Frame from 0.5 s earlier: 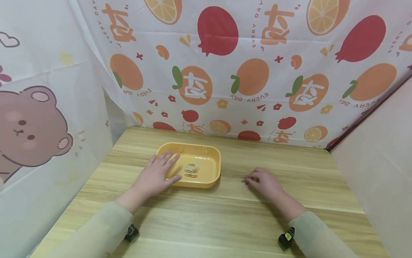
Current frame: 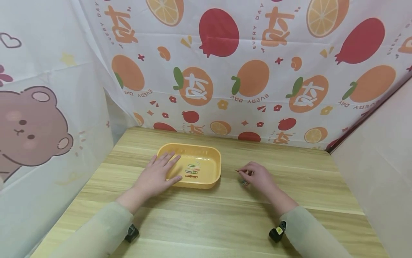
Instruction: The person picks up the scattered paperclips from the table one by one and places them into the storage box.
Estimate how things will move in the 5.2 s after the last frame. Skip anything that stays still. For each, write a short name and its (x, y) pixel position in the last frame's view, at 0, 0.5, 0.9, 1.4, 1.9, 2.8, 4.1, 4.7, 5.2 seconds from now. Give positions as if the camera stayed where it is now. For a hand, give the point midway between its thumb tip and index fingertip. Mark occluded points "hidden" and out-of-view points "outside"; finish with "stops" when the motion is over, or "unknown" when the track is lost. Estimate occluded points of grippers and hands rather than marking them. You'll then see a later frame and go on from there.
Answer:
red paperclip: (238, 171) (222, 162) (208, 155) (200, 155) (193, 160) (192, 164) stops
right hand: (228, 173) (212, 164) (199, 159) (190, 158) (185, 163) (185, 167) (194, 153) (217, 163) (236, 176)

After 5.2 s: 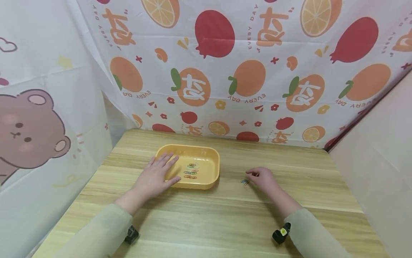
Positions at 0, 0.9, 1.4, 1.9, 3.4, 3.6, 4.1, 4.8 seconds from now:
dark red paperclip: hidden (248, 180) (247, 181) (247, 182) (241, 169) (235, 166) (217, 159) (199, 155)
right hand: (235, 175) (236, 182) (237, 183) (238, 184) (231, 172) (227, 168) (209, 159) (190, 155)

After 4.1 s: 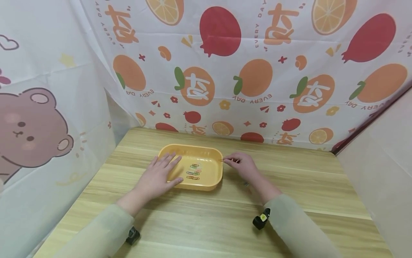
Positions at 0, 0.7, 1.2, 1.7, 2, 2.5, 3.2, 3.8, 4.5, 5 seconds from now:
dark red paperclip: (220, 161) (202, 156) (195, 160) stops
right hand: (212, 161) (193, 156) (186, 161) (188, 164) (187, 164) (185, 160) (197, 156) (227, 174) (239, 191) (239, 193)

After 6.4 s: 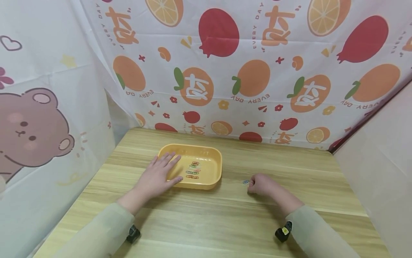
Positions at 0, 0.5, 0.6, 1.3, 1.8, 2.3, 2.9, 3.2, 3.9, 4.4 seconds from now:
orange-pink paperclip: (249, 193) (250, 194) (250, 194) (252, 191) (252, 190) (251, 190) (250, 191) (250, 190) (246, 182) (234, 172)
right hand: (241, 191) (243, 193) (242, 192) (244, 192) (243, 192) (243, 193) (241, 193) (241, 191) (238, 183) (224, 172)

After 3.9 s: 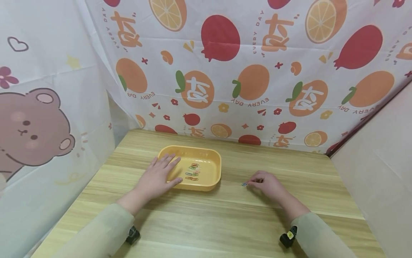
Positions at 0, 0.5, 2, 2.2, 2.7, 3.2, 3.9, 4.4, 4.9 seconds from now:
orange-pink paperclip: (245, 184) (233, 174) (186, 175) stops
right hand: (237, 185) (224, 175) (177, 178) (176, 178) (174, 179) (176, 174) (187, 162) (208, 163) (227, 175)

